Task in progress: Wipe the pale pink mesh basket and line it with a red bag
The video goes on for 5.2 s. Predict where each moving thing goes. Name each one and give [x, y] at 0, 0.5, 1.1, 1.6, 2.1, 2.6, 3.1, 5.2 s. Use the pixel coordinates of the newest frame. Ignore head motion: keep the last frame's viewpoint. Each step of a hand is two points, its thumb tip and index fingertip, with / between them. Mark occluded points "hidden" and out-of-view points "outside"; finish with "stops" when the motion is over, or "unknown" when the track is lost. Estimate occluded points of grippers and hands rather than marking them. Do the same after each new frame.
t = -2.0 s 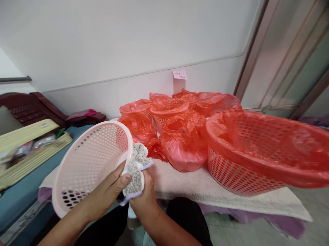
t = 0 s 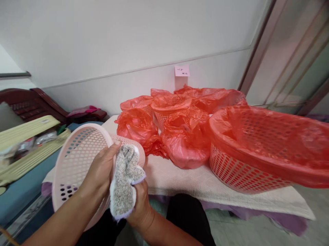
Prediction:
gray and white striped cloth: [126, 179] [129, 182] [133, 181] [128, 170] [104, 194] [120, 180] [117, 188] [115, 195]
left hand: [125, 144]/[125, 146] [130, 141]/[128, 145] [128, 165]/[135, 156] [100, 207]/[109, 191] [103, 177]/[101, 169] [103, 155]/[112, 151] unknown
right hand: [112, 196]/[120, 173] [114, 194]/[119, 182] [122, 182]/[125, 177] [126, 178]/[126, 167] [107, 204]/[106, 193] [114, 189]/[116, 173] [102, 204]/[110, 181] [97, 218]/[104, 201]

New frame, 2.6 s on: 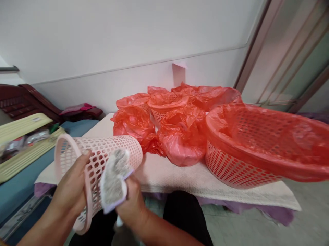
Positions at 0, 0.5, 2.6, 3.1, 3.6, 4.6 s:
gray and white striped cloth: [115, 179] [113, 187] [110, 195] [131, 180] [140, 162] hidden
right hand: [109, 189]/[112, 172] [97, 204]/[105, 181] [91, 218]/[98, 201] [115, 187]/[122, 183] [133, 165]/[132, 166] unknown

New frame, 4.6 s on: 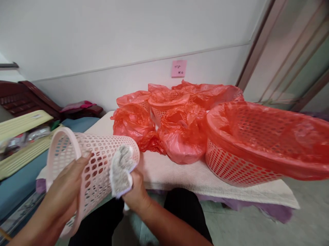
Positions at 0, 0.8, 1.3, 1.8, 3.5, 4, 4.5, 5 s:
gray and white striped cloth: hidden [128, 177] [135, 157] [100, 197] [128, 174] [128, 165] [141, 161] [149, 160]
left hand: [97, 153]/[101, 149] [113, 167]/[123, 160] [103, 199]/[109, 184] [100, 170]/[93, 160] [104, 213]/[116, 195] unknown

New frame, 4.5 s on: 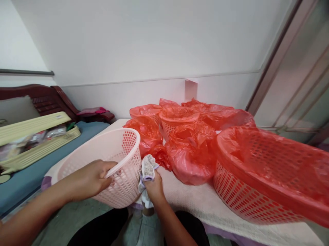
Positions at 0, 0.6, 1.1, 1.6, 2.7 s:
gray and white striped cloth: [148, 174] [155, 174] [153, 177] [159, 179] [158, 178]
left hand: [111, 180]/[114, 178] [111, 164]/[116, 163] [101, 163]/[107, 160] [88, 161]/[97, 157] [83, 151]/[88, 148]
right hand: [143, 174]/[143, 167] [152, 170]/[153, 164] [152, 168]/[152, 165] [161, 168]/[162, 170] [160, 170]/[162, 170]

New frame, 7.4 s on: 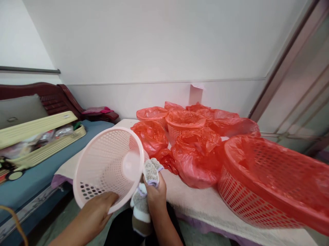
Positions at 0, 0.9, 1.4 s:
gray and white striped cloth: [146, 191] [112, 214] [111, 218]
left hand: [120, 210]/[126, 202] [96, 184]/[96, 181] unknown
right hand: [143, 179]/[144, 168] [110, 222]/[109, 205] [111, 223]/[106, 208]

